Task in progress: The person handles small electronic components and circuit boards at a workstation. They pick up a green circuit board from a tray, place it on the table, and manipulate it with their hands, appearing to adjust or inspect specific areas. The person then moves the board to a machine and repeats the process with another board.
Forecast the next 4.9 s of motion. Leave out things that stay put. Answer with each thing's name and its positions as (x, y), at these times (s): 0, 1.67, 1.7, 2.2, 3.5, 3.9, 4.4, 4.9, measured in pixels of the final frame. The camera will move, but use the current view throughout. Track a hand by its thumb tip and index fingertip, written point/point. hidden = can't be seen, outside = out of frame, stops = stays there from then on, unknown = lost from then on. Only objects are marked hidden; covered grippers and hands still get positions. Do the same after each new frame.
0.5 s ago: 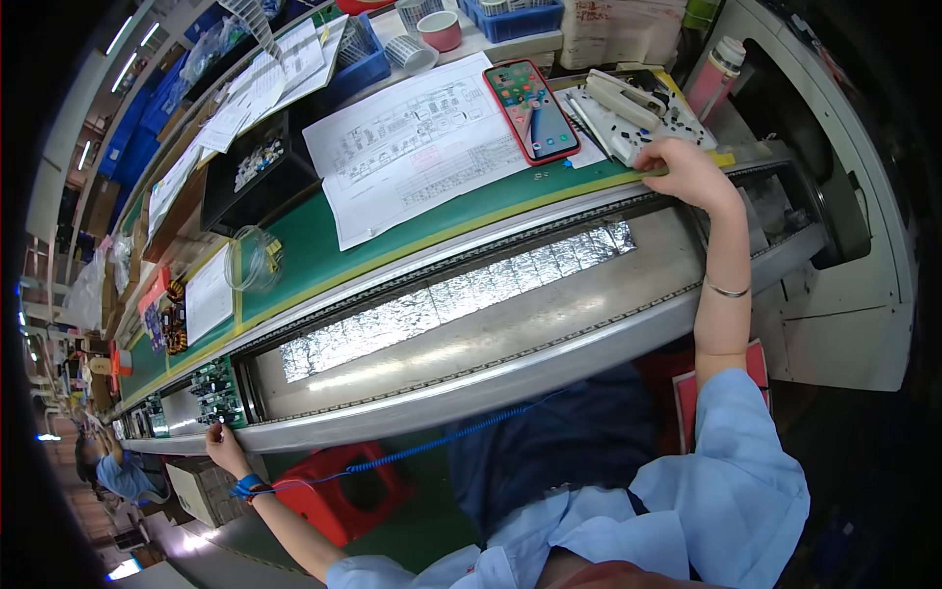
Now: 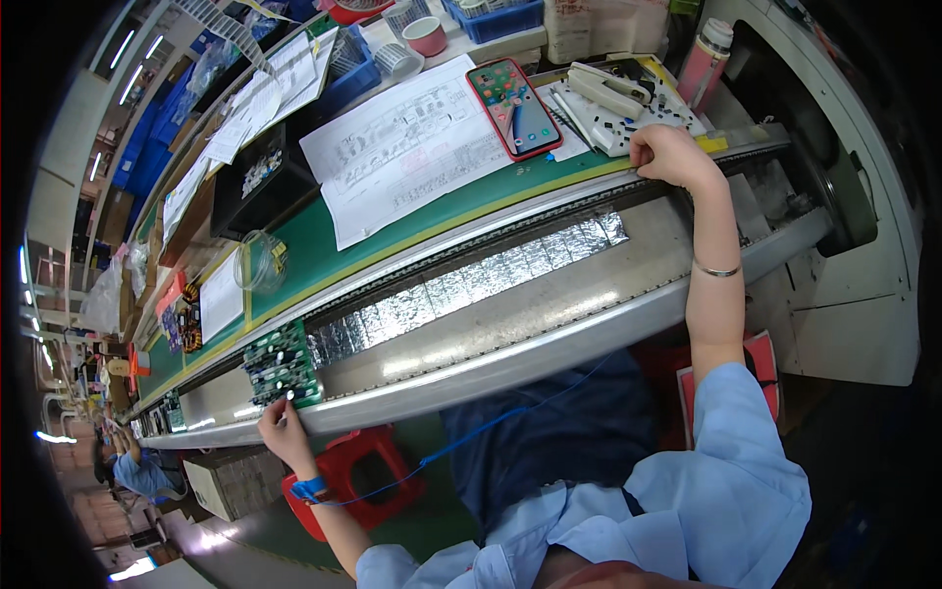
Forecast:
green circuit board with components: (283, 367) (492, 293) (493, 293) (503, 289) (521, 282) (524, 282) (537, 275) (534, 276)
left hand: (286, 404)/(282, 402) (554, 359)/(554, 332) (555, 359)/(554, 332) (548, 350)/(546, 325) (492, 366)/(492, 343) (489, 362)/(491, 336) (503, 374)/(509, 355) (503, 374)/(509, 356)
right hand: (646, 172)/(644, 162) (556, 245)/(554, 236) (555, 246)/(554, 238) (547, 254)/(539, 242) (557, 233)/(550, 235) (605, 178)/(608, 179) (597, 199)/(601, 201) (593, 203)/(597, 201)

